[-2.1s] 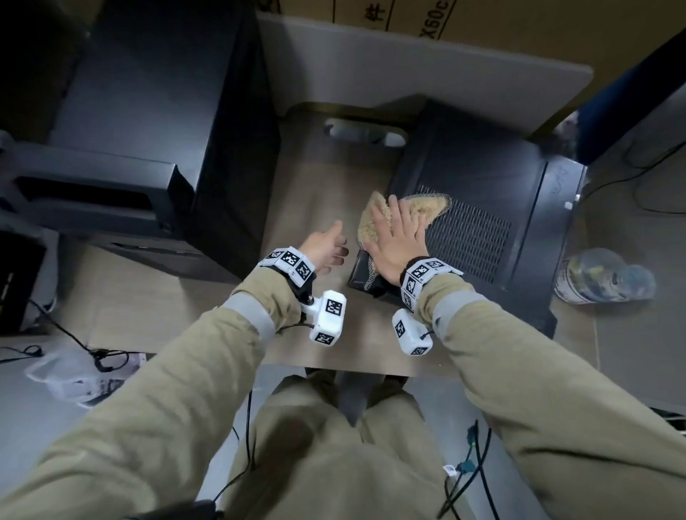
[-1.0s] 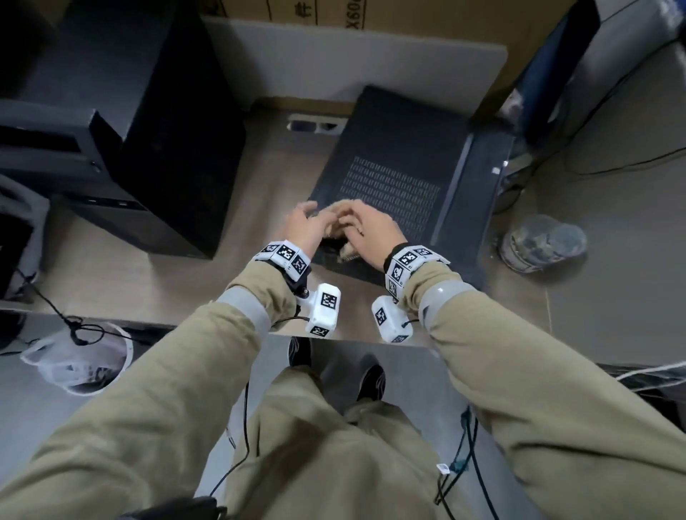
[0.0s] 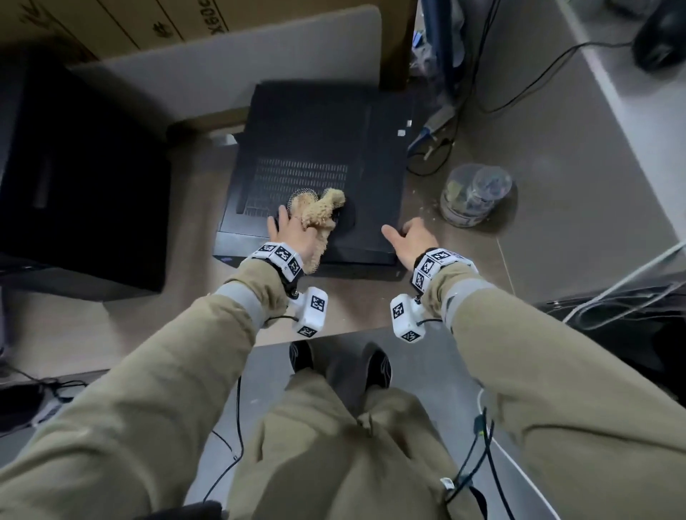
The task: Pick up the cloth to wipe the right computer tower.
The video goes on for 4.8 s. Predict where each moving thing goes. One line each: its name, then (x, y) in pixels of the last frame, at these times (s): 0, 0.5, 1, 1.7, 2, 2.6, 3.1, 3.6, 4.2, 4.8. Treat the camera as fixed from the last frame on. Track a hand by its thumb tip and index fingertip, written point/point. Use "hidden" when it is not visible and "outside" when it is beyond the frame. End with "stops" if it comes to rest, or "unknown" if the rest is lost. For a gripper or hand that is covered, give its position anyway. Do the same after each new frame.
beige knitted cloth: (317, 218) (317, 220) (305, 211) (143, 168) (90, 174) (119, 143) (149, 105) (140, 112) (152, 19) (172, 66)
slim black computer tower with yellow sticker: (316, 177) (316, 177) (311, 173) (220, 132) (191, 140) (199, 151) stops
left hand: (310, 229)/(295, 204) (315, 235)/(301, 203) (307, 225)/(290, 199) (176, 170)/(192, 183) (109, 157)/(135, 168) (71, 119)/(122, 143) (111, 119)/(106, 106) (105, 58)/(133, 88) (144, 53)/(145, 66) (131, 90)/(138, 89)
right hand: (387, 226)/(404, 232) (385, 223)/(407, 246) (369, 212)/(402, 234) (143, 120)/(190, 159) (119, 140)/(144, 166) (105, 173)/(115, 142) (149, 135)/(145, 71) (129, 107)/(125, 88) outside (198, 65)/(215, 62)

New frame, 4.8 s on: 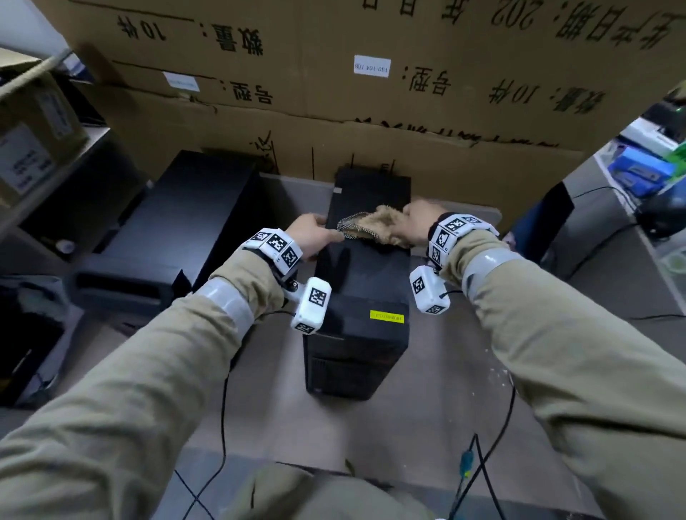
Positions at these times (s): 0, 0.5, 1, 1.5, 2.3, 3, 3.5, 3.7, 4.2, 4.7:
beige knitted cloth: (371, 225) (377, 281) (302, 299) (306, 334) (345, 336) (64, 284) (56, 295) (70, 293) (144, 312) (212, 311)
black computer tower with front handle: (177, 241) (177, 241) (177, 241) (177, 241) (177, 241) (203, 249) (200, 253) (204, 255) (241, 268) (294, 277)
left hand: (341, 236)/(338, 232) (357, 279)/(341, 267) (300, 313)/(297, 308) (334, 350)/(322, 345) (367, 351)/(352, 336) (80, 281)/(93, 298) (79, 277)/(78, 305) (89, 277)/(84, 300) (157, 297)/(158, 303) (235, 300)/(220, 306)
right hand: (391, 231)/(406, 235) (387, 282)/(411, 290) (309, 286)/(337, 285) (316, 318)/(343, 302) (359, 318)/(382, 304) (157, 288)/(188, 265) (132, 313)/(137, 264) (144, 313)/(143, 261) (214, 328)/(209, 269) (273, 330)/(273, 275)

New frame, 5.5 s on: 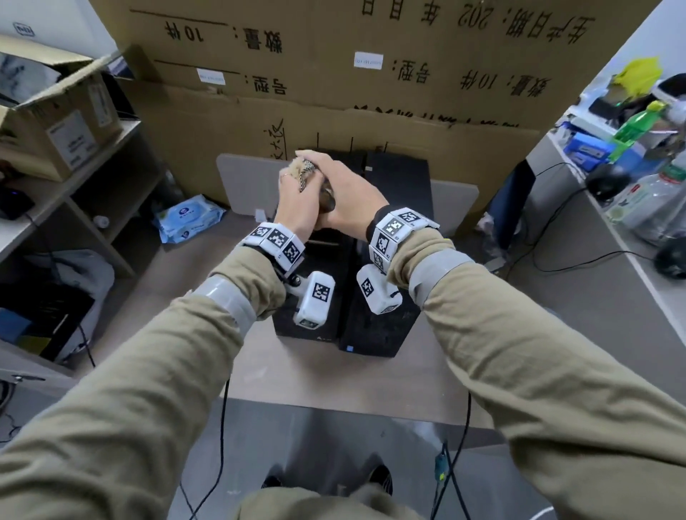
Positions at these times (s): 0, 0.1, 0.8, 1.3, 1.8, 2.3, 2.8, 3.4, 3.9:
beige knitted cloth: (309, 176) (342, 170) (430, 268) (443, 195) (443, 213) (446, 265) (415, 322) (433, 304) (450, 269)
left hand: (322, 170)/(312, 177) (360, 168)/(346, 170) (432, 231)/(425, 230) (422, 213)/(412, 213) (418, 214)/(407, 215) (420, 241)/(405, 215) (422, 238)/(406, 212) (427, 239)/(410, 212) (430, 235)/(420, 221)
right hand: (307, 219)/(304, 156) (351, 197)/(342, 158) (439, 248)/(425, 264) (446, 204)/(438, 200) (449, 224)/(446, 205) (446, 264)/(451, 259) (423, 306)/(416, 313) (431, 286)/(434, 295) (445, 252)/(443, 262)

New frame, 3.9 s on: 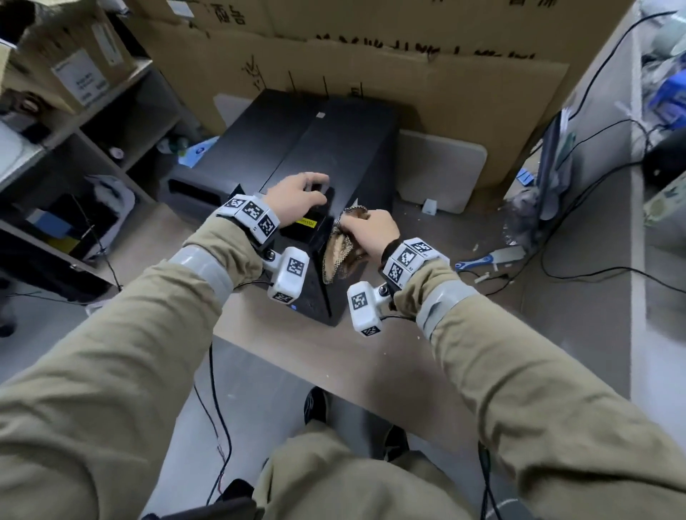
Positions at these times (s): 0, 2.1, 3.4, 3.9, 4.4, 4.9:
beige knitted cloth: (343, 244) (271, 297) (272, 292) (266, 289) (279, 298) (297, 304)
left hand: (326, 200)/(330, 182) (246, 217)/(269, 193) (246, 218)/(265, 196) (251, 215)/(268, 195) (244, 213)/(268, 198) (243, 212)/(266, 196)
right hand: (333, 222)/(343, 234) (274, 293)/(285, 297) (277, 292)/(276, 291) (282, 288)/(283, 288) (289, 298)/(297, 300) (305, 297)/(308, 300)

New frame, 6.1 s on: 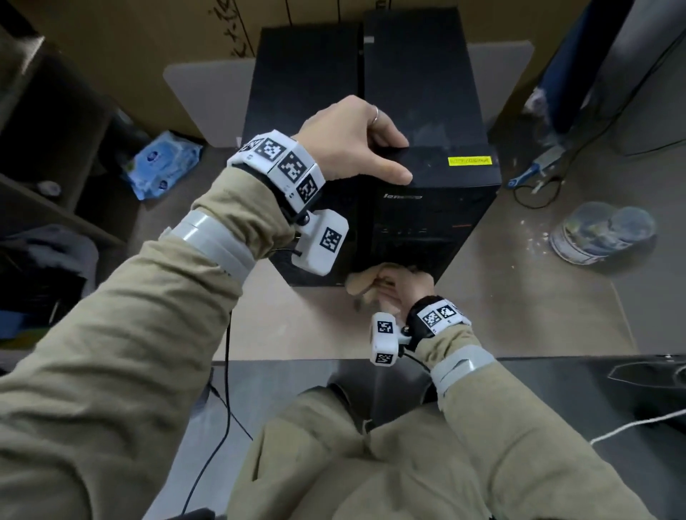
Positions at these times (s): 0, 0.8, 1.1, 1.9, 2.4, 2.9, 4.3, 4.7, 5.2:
beige knitted cloth: (367, 281) (400, 264) (360, 265) (178, 275) (125, 252) (105, 214) (74, 206) (27, 202) (105, 248)
left hand: (418, 174)/(405, 149) (411, 170)/(404, 145) (386, 170)/(385, 143) (163, 234)/(182, 229) (111, 267)/(85, 264) (95, 232)/(93, 210) (16, 189)/(9, 195) (2, 147)/(34, 163) (89, 224)/(88, 226)
right hand: (378, 280)/(379, 282) (408, 257)/(412, 259) (369, 254)/(365, 259) (190, 276)/(188, 264) (150, 221)/(126, 227) (77, 188)/(100, 202) (104, 102)/(121, 127) outside (128, 228)/(125, 220)

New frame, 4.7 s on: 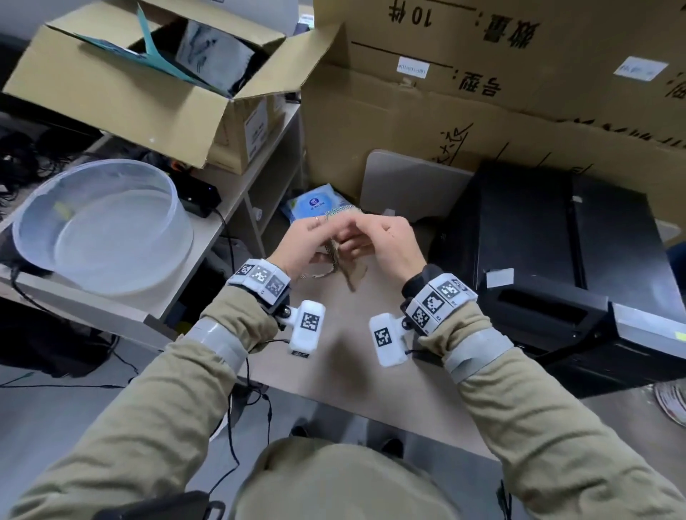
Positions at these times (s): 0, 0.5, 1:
beige knitted cloth: (345, 261) (341, 297) (350, 287)
left hand: (349, 219)/(350, 231) (338, 275)/(338, 277) (334, 306)/(341, 300)
right hand: (352, 219)/(341, 226) (361, 286)/(362, 279) (365, 316)/(362, 310)

